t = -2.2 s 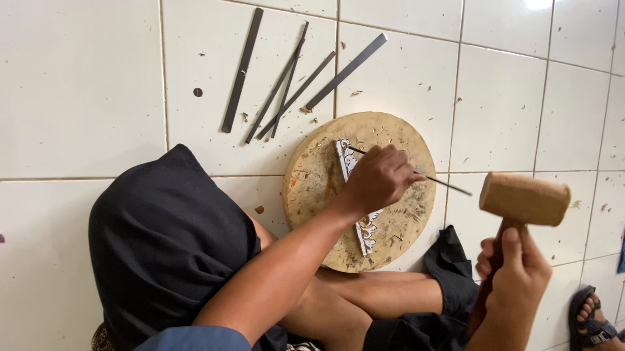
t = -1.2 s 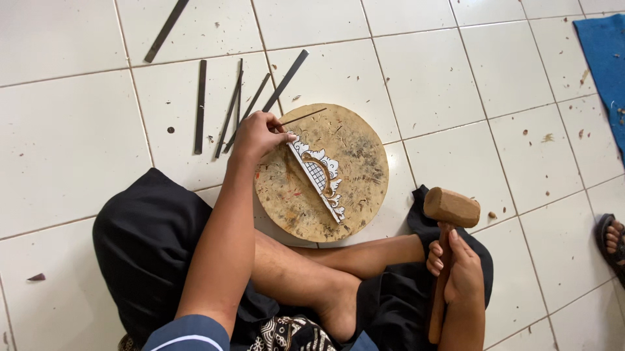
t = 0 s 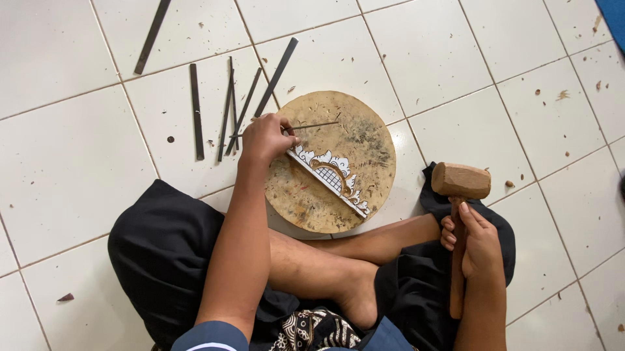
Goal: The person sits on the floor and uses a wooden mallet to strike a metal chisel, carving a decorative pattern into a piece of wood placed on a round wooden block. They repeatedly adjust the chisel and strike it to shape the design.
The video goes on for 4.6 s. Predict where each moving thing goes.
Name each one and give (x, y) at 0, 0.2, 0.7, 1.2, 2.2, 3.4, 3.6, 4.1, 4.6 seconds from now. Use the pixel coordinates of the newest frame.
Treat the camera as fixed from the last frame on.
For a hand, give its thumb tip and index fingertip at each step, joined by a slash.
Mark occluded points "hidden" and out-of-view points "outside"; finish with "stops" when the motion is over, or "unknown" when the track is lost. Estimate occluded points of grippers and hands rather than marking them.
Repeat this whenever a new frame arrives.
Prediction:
thin metal chisel: (286, 130) (289, 124) (285, 114) (278, 111) (260, 121) (354, 148) (353, 142) (348, 133) (349, 149)
left hand: (299, 143)/(295, 140) (308, 141)/(299, 133) (299, 142)/(292, 119) (299, 146)/(285, 113) (285, 135)/(264, 141) (362, 153)/(358, 146) (358, 147)/(355, 139) (349, 139)/(348, 134) (351, 153)/(346, 152)
right hand: (462, 205)/(452, 196) (460, 204)/(449, 195) (459, 205)/(449, 195) (457, 205)/(448, 195) (451, 206)/(444, 206) (452, 202)/(447, 207) (453, 202)/(445, 207) (453, 202)/(444, 204) (451, 204)/(444, 198)

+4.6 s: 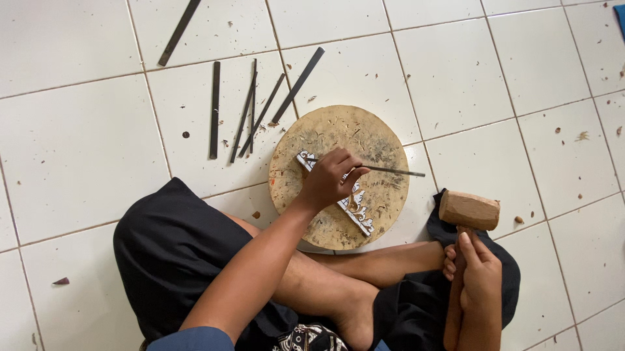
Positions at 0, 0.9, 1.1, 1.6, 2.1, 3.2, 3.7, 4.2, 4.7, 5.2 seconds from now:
wooden mallet: (467, 232) (451, 224) (449, 227) (440, 227) (438, 222) (423, 215) stops
carved wood piece with white pattern: (346, 200) (346, 200) (346, 200) (346, 200) (346, 200) (346, 200) (345, 194) (340, 195) (339, 196) (328, 198)
thin metal chisel: (365, 167) (365, 172) (360, 174) (362, 169) (298, 118) (251, 116) (287, 147) (296, 156) (311, 149) (304, 148)
left hand: (367, 172)/(361, 169) (368, 176)/(355, 175) (367, 177)/(358, 173) (364, 172)/(360, 168) (324, 140)/(302, 130) (245, 130)/(243, 127) (298, 154)/(291, 152) (327, 168)/(294, 156) (334, 172)/(310, 156) (338, 164)/(305, 154)
right hand: (460, 235)/(454, 227) (444, 233)/(436, 231) (444, 233)/(436, 227) (434, 233)/(431, 222) (431, 224)/(427, 215) (416, 206)/(412, 206) (416, 208)/(414, 210) stops

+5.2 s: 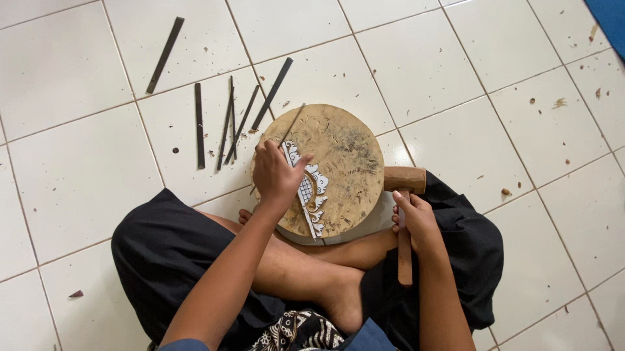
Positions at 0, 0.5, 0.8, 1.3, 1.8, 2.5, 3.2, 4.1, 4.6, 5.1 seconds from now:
wooden mallet: (403, 199) (405, 199) (406, 200) (405, 201) (406, 200) (430, 160) (424, 141) (421, 119) (422, 114) (427, 151)
thin metal chisel: (278, 146) (320, 159) (342, 158) (345, 160) (338, 154) (336, 141) (338, 140) (337, 131) (337, 125) (343, 134)
left hand: (311, 156)/(280, 152) (344, 167)/(319, 165) (348, 160)/(342, 153) (349, 157)/(346, 145) (349, 155)/(331, 155) (337, 143)/(326, 148) (339, 142)/(327, 146) (333, 136)/(328, 138) (328, 132)/(325, 129) (339, 141)/(336, 139)
right hand: (394, 193)/(394, 197) (396, 193)/(398, 196) (397, 195)/(397, 197) (398, 195)/(396, 197) (399, 195)/(398, 199) (421, 176)/(418, 182) (420, 161)/(419, 167) (420, 140)/(421, 148) (421, 130)/(418, 137) (423, 164)/(421, 170)

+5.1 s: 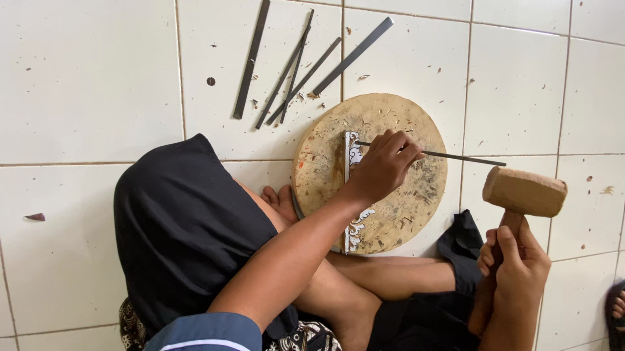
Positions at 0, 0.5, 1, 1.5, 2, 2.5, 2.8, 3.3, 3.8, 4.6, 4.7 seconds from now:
wooden mallet: (516, 214) (523, 208) (525, 197) (554, 189) (535, 184) (531, 202) (539, 210) (542, 192) (522, 203) (540, 195) (539, 193)
right hand: (502, 226)/(496, 230) (507, 222)/(504, 228) (507, 216)/(503, 207) (533, 207)/(528, 208) (521, 202)/(512, 203) (515, 216)/(511, 226) (521, 222)/(514, 236) (518, 211)/(513, 224) (508, 217)/(502, 219) (520, 210)/(516, 207) (517, 208)/(517, 219)

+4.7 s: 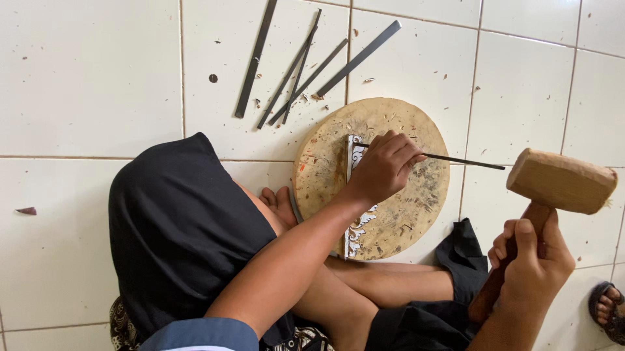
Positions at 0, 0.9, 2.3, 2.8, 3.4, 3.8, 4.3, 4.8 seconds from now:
wooden mallet: (544, 207) (520, 217) (517, 221) (518, 219) (510, 223) (461, 218) (460, 214) (456, 214)
thin metal chisel: (430, 156) (425, 161) (429, 157) (425, 161) (433, 144) (297, 45) (267, 67) (298, 112)
left hand: (421, 159)/(416, 158) (421, 162)/(417, 161) (423, 159)/(416, 161) (429, 165)/(412, 160) (426, 140)/(420, 148) (293, 67)/(301, 61) (287, 87)/(279, 77) (296, 124)/(292, 119)
right hand: (521, 221)/(520, 233) (504, 227)/(497, 236) (498, 232)/(490, 233) (498, 231)/(492, 228) (495, 230)/(492, 236) (457, 219)/(456, 211) (455, 212)/(453, 204) (454, 214)/(452, 207)

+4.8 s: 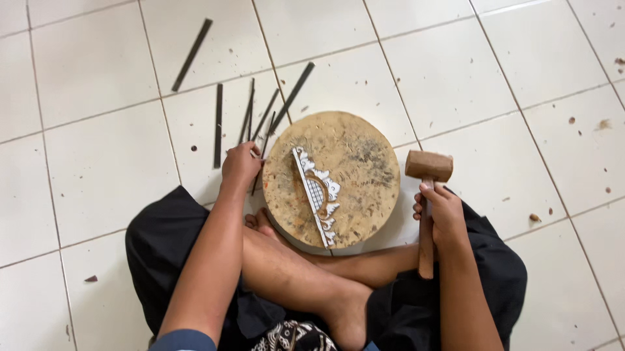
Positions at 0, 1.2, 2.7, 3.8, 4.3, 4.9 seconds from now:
narrow metal chisel: (264, 117) (264, 117) (243, 122) (252, 132) (260, 81) (278, 89)
left hand: (263, 162)/(259, 159) (244, 158)/(241, 158) (251, 158)/(248, 149) (253, 164)/(249, 159) (280, 142)/(272, 128) (295, 137)/(295, 127)

